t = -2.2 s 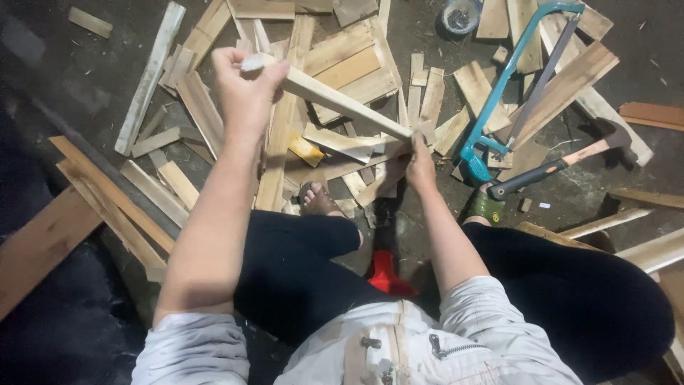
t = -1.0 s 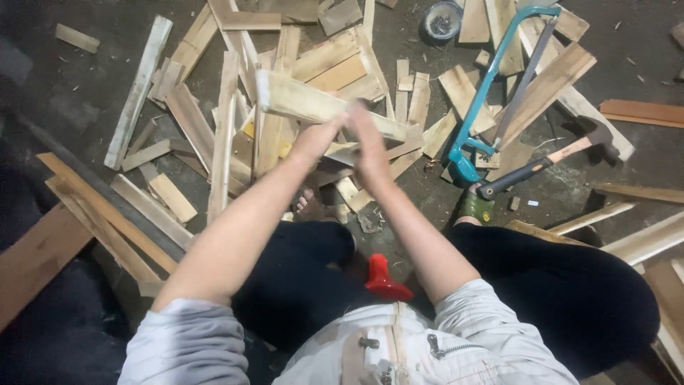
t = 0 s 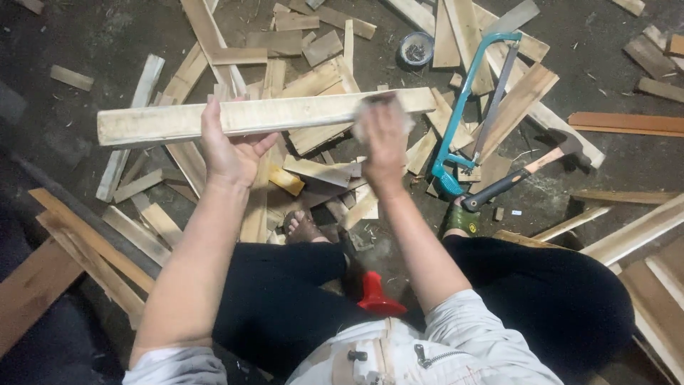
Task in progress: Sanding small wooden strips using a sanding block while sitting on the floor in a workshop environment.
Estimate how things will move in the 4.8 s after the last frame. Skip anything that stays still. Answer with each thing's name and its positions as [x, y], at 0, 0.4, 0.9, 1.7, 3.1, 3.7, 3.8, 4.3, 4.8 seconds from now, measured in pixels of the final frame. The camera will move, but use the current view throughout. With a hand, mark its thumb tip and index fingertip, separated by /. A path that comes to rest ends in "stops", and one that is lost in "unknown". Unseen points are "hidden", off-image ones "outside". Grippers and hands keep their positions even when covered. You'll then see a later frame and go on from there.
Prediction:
thick pale wooden strip: [269, 115] [291, 123] [283, 125] [256, 116] [314, 134] [318, 104] [331, 104] [270, 156] [326, 146]
folded reddish-brown sandpaper: [379, 112] [386, 115] [447, 107] [457, 120] [386, 157] [323, 202] stops
left hand: [208, 97]/[241, 97] [246, 97]/[269, 109] [228, 97]/[255, 110] [227, 97]/[242, 97] [295, 127]/[279, 97] [332, 130]/[329, 113] [328, 129]/[321, 87] [321, 129]/[344, 94] [340, 168]/[334, 170]
right hand: [375, 135]/[363, 111] [383, 139]/[366, 110] [438, 135]/[436, 106] [452, 139]/[459, 118] [386, 180]/[380, 160] [369, 170]/[368, 160] [379, 148]/[376, 132] [387, 132]/[394, 106] [379, 129]/[389, 121]

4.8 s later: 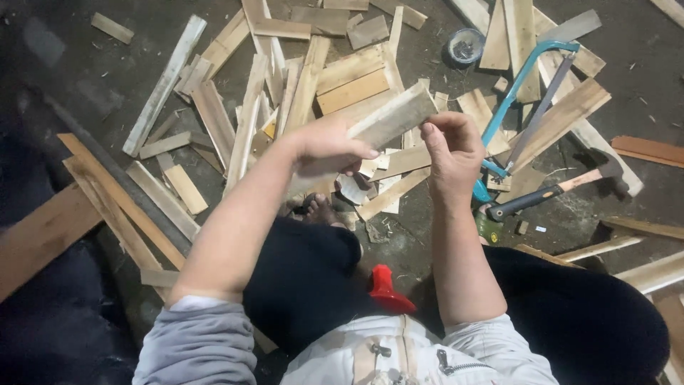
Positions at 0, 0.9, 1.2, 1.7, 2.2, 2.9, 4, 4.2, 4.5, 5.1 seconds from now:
thick pale wooden strip: [363, 134] [334, 141] [309, 80] [253, 105] [372, 105] [356, 118] [371, 123] [366, 113] [375, 116] [374, 120]
folded reddish-brown sandpaper: [353, 188] [353, 188] [353, 188] [355, 184] [451, 128] [399, 112] [427, 150] [423, 140] [416, 107] [423, 128]
left hand: [375, 158]/[368, 160] [364, 147]/[355, 137] [314, 106]/[308, 81] [246, 61]/[253, 56] [342, 63]/[356, 60] [342, 82]/[333, 58] [351, 86]/[352, 70] [337, 119]/[340, 68] [355, 123]/[349, 98] [357, 117]/[356, 103]
right hand: [423, 123]/[433, 116] [414, 127]/[428, 102] [382, 184]/[379, 176] [377, 193]/[380, 185] [448, 151]/[449, 135] [381, 142]/[390, 113] [421, 158]/[425, 165] [413, 148]/[417, 137] [402, 129]/[409, 102] [416, 148]/[417, 121]

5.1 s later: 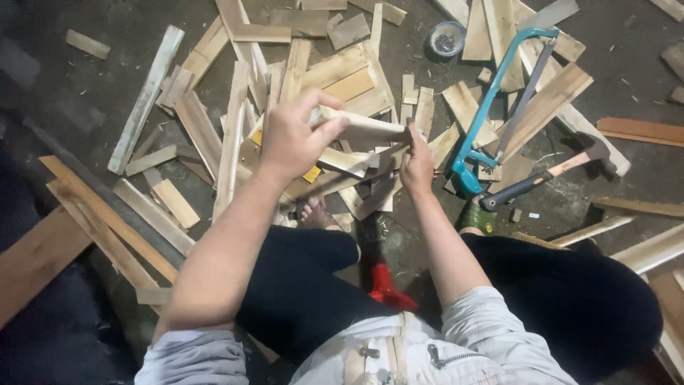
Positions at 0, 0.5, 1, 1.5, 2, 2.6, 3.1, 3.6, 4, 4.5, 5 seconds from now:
thick pale wooden strip: [361, 126] [323, 120] [340, 133] [337, 126] [292, 126] [248, 130] [287, 128] stops
folded reddish-brown sandpaper: [410, 133] [450, 123] [375, 125] [364, 127] [466, 142] [435, 174] [417, 166] [443, 159] [532, 124] [426, 154] [476, 113]
thin wide tan wooden slat: [353, 178] [353, 178] [353, 178] [353, 178] [353, 178] [353, 178] [387, 153] [409, 150] [591, 98] [463, 130] [479, 201]
left hand: [343, 125]/[341, 111] [234, 91]/[228, 83] [280, 87]/[275, 89] [254, 84]/[253, 87] [154, 123]/[166, 123] [197, 204]/[202, 203] [264, 238]/[264, 238] [303, 231]/[296, 223] [325, 214]/[321, 209] [376, 144]/[383, 129] [484, 283]/[508, 287]
right hand: [407, 150]/[407, 123] [446, 148]/[452, 110] [366, 153]/[360, 125] [363, 149]/[355, 124] [459, 158]/[467, 136] [455, 155]/[451, 161] [422, 154]/[431, 152] [454, 138]/[456, 140] [576, 73]/[581, 68] [441, 113]/[450, 110] [495, 81]/[504, 84]

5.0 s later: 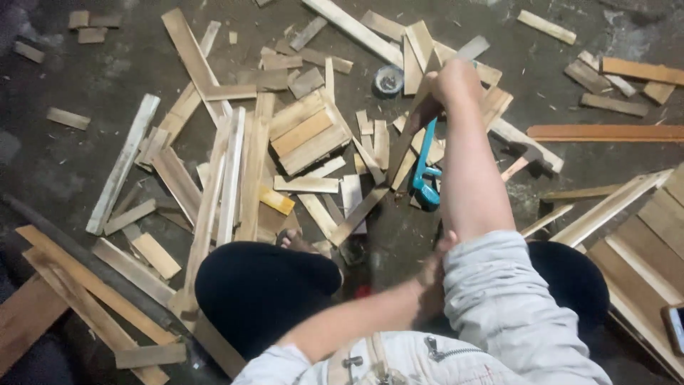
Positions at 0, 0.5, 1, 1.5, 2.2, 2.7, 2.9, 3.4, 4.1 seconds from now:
folded reddish-brown sandpaper: [425, 109] [435, 106] [425, 98] [383, 132] [359, 116] [381, 151] [331, 128] [377, 101] [371, 111]
thin wide tan wooden slat: [411, 128] [412, 162] [402, 127] [376, 43] [327, 113] [348, 125] [367, 117] [322, 134] [320, 128]
left hand: [455, 243]/[479, 249] [446, 267]/[474, 279] [444, 264]/[476, 279] [378, 150]/[349, 114] [320, 101]/[333, 120] [322, 129]/[321, 131] [308, 116]/[313, 117] [233, 142]/[252, 134] [241, 137]/[258, 130]
right hand: [436, 82]/[444, 84] [466, 72]/[469, 74] [449, 66]/[456, 65] [400, 106]/[409, 105] [354, 131]/[362, 119] [372, 156]/[372, 147] [327, 165]/[319, 141] [374, 123]/[374, 97] [373, 136]/[366, 113]

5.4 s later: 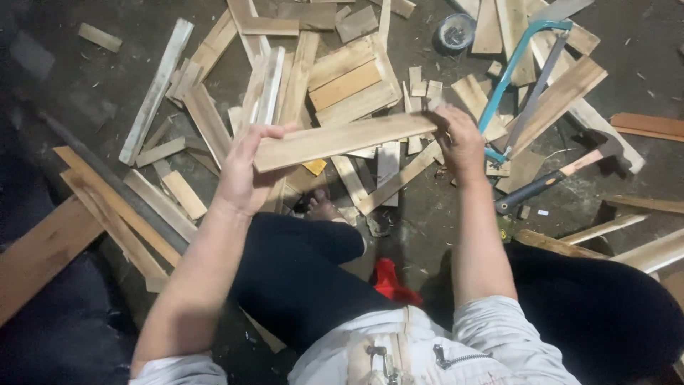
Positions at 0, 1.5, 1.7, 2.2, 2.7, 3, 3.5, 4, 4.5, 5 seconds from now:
folded reddish-brown sandpaper: [438, 115] [373, 101] [460, 97] [315, 122] [388, 103] [399, 94] [348, 109] [430, 105] [442, 112] [350, 117]
thin wide tan wooden slat: [347, 138] [324, 121] [319, 126] [355, 130] [339, 126] [334, 131] [333, 122] [314, 128] [315, 125] [332, 131]
left hand: [254, 128]/[275, 132] [205, 127]/[239, 118] [196, 127]/[231, 117] [265, 121]/[278, 125] [281, 136]/[266, 121] [293, 158]/[255, 106] [272, 135]/[254, 90] [236, 138]/[234, 118] [235, 129]/[236, 106] [284, 151]/[277, 102]
right hand: [426, 129]/[432, 115] [342, 165]/[355, 106] [418, 135]/[444, 89] [311, 190]/[302, 144] [363, 126]/[396, 87] [348, 152]/[376, 102] [333, 161]/[340, 116] [397, 127]/[413, 96] [401, 144]/[427, 105] [343, 139]/[331, 137]

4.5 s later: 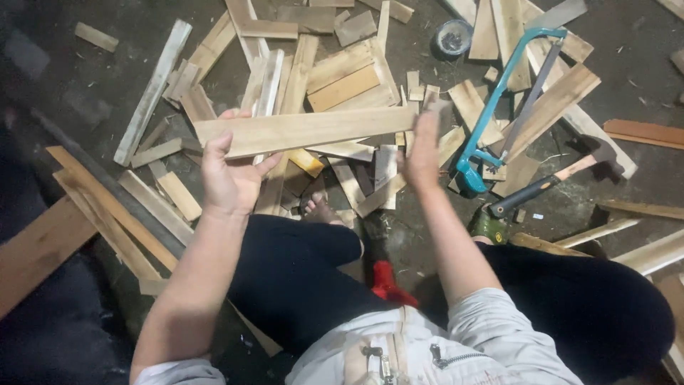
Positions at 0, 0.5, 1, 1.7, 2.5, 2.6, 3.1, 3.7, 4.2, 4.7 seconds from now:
folded reddish-brown sandpaper: [436, 115] [344, 121] [455, 138] [387, 111] [325, 142] [332, 136] [323, 137] [367, 126] [323, 136] [353, 133]
thin wide tan wooden slat: [310, 129] [326, 135] [328, 140] [230, 148] [267, 163] [224, 158] [201, 147] [202, 151] [142, 129] [270, 82]
left hand: [230, 133]/[231, 111] [279, 155]/[271, 106] [255, 157]/[253, 107] [284, 147]/[272, 112] [318, 174]/[317, 181] [307, 158]/[302, 186] [278, 138]/[264, 116] [270, 141]/[262, 128] [312, 154]/[291, 140] [264, 144]/[244, 113]
right hand: [396, 147]/[421, 108] [337, 142]/[326, 140] [409, 153]/[448, 119] [381, 148]/[391, 114] [332, 177]/[323, 138] [332, 163]/[319, 124] [321, 183]/[317, 154] [359, 159]/[358, 136] [320, 175]/[315, 154] [371, 155]/[374, 131]

